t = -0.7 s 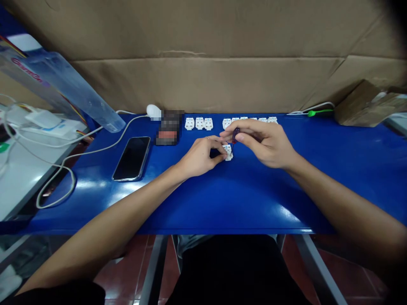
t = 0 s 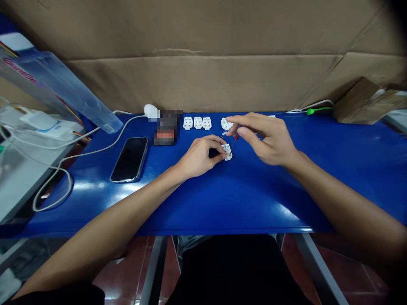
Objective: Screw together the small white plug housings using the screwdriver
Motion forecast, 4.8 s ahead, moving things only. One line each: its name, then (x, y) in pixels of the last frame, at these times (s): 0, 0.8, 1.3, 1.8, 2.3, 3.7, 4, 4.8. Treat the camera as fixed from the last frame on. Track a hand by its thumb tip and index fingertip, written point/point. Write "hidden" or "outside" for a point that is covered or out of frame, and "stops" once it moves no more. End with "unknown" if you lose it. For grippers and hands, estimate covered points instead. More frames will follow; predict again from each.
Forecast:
purple-handled screwdriver: (237, 136) (238, 136) (237, 135) (236, 137) (236, 133) (238, 133) (237, 134) (248, 118)
left hand: (226, 155)/(229, 158) (227, 158)/(228, 157) (226, 156)/(228, 157) (226, 156)/(228, 158) (226, 156)/(225, 159) (227, 157)/(228, 157) (226, 157)/(229, 158) (215, 142)/(216, 140)
right hand: (238, 132)/(225, 122) (237, 137)/(228, 130) (240, 139)/(224, 127) (237, 139)/(228, 133) (234, 137)/(229, 128) (237, 138)/(231, 127) (236, 140)/(229, 129) (243, 123)/(248, 114)

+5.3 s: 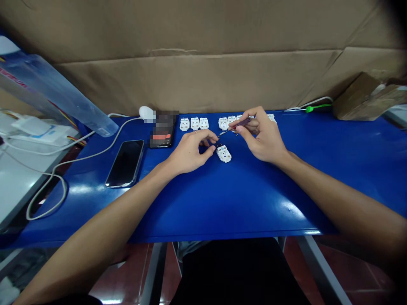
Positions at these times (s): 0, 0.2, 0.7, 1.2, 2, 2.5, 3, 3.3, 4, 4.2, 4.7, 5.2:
purple-handled screwdriver: (239, 125) (242, 121) (247, 120) (244, 125) (242, 127) (239, 130) (235, 135) (233, 137) (233, 136) (234, 136) (234, 138) (233, 139)
left hand: (214, 147)/(218, 143) (218, 159)/(230, 154) (218, 147)/(215, 141) (218, 145)/(221, 145) (220, 147)/(217, 149) (217, 146)/(218, 148) (220, 154)/(222, 156) (223, 158)/(223, 158) (219, 163)/(225, 155) stops
right hand: (236, 131)/(238, 121) (238, 126)/(242, 118) (248, 121)/(252, 113) (244, 125)/(250, 115) (239, 133)/(243, 123) (236, 138)/(232, 123) (233, 147)/(228, 116) (232, 149)/(228, 125) (231, 147)/(227, 123) (232, 148)/(227, 123) (232, 148)/(226, 129) (232, 147)/(224, 133)

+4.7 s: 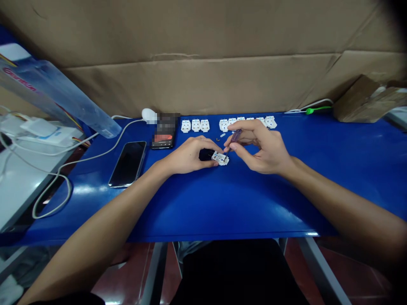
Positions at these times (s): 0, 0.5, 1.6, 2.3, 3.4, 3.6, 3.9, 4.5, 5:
left hand: (219, 163)/(225, 155) (219, 164)/(225, 155) (225, 166)/(228, 158) (228, 166)/(230, 160) stops
right hand: (232, 149)/(227, 130) (233, 148)/(225, 134) (230, 146)/(226, 133) (240, 149)/(227, 129) (238, 149)/(236, 128) (243, 147)/(233, 128) (233, 151)/(234, 133) (234, 149)/(229, 137) (238, 146)/(228, 125)

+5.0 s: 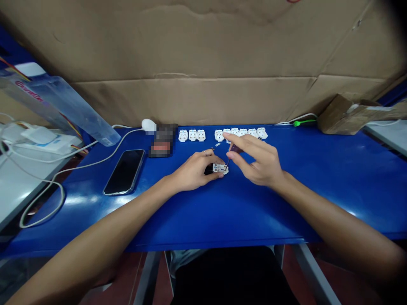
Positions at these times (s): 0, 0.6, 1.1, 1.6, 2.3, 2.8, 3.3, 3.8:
right hand: (230, 154)/(221, 136) (229, 154)/(217, 141) (230, 155)/(217, 141) (230, 154)/(214, 140) (229, 155)/(221, 147) (227, 161)/(214, 146) (226, 159)/(222, 147) (229, 157)/(220, 152)

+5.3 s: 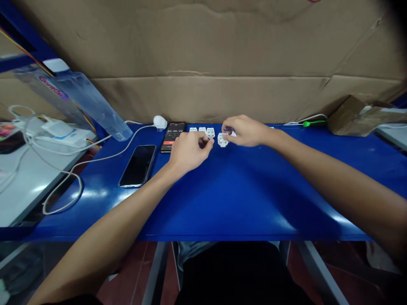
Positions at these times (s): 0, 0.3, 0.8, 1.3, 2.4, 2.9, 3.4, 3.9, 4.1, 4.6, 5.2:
purple-handled screwdriver: (228, 130) (224, 125) (232, 125) (237, 138) (244, 140) (248, 139) (251, 138) (245, 149) (253, 139) (252, 140) (263, 132)
small white plug housing: hidden hidden (229, 134) (232, 148) (229, 175) stops
left hand: (212, 141)/(207, 148) (213, 143)/(207, 150) (214, 144)/(208, 151) (212, 146)/(210, 150) (225, 180)/(228, 175) (224, 156)/(220, 156) (225, 151)/(225, 151) (223, 153)/(224, 154) (223, 150)/(226, 150) (225, 149)/(228, 150) (220, 143)/(223, 143)
right hand: (224, 137)/(225, 137) (222, 131)/(221, 131) (232, 131)/(230, 131) (235, 146)/(230, 144) (240, 145)/(236, 141) (245, 143)/(243, 138) (250, 140)/(249, 135) (241, 152)/(238, 149) (250, 142)/(247, 138) (250, 143)/(247, 139) (259, 133)/(256, 132)

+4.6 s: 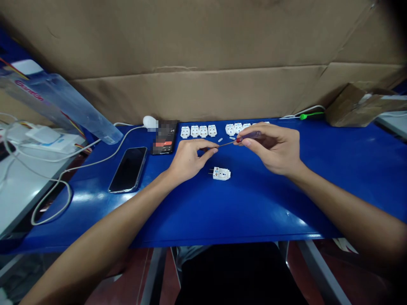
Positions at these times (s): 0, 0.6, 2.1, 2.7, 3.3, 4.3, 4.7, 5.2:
purple-handled screwdriver: (243, 138) (255, 129) (252, 138) (247, 145) (244, 150) (241, 151) (238, 152) (236, 149)
small white plug housing: (222, 174) (222, 174) (222, 174) (222, 174) (224, 175) (221, 171) (218, 168) (220, 166)
left hand: (217, 148)/(221, 149) (213, 141)/(217, 142) (222, 160)/(222, 157) (227, 167)/(224, 159) (233, 173)/(224, 164) (225, 171)/(228, 172) (223, 170)/(225, 171) (221, 168)/(223, 170)
right hand: (241, 142)/(238, 137) (250, 130)/(247, 129) (250, 139)/(247, 136) (242, 149)/(241, 147) (237, 154)/(236, 155) (235, 155)/(233, 155) (233, 157)/(231, 156) (228, 156)/(228, 150)

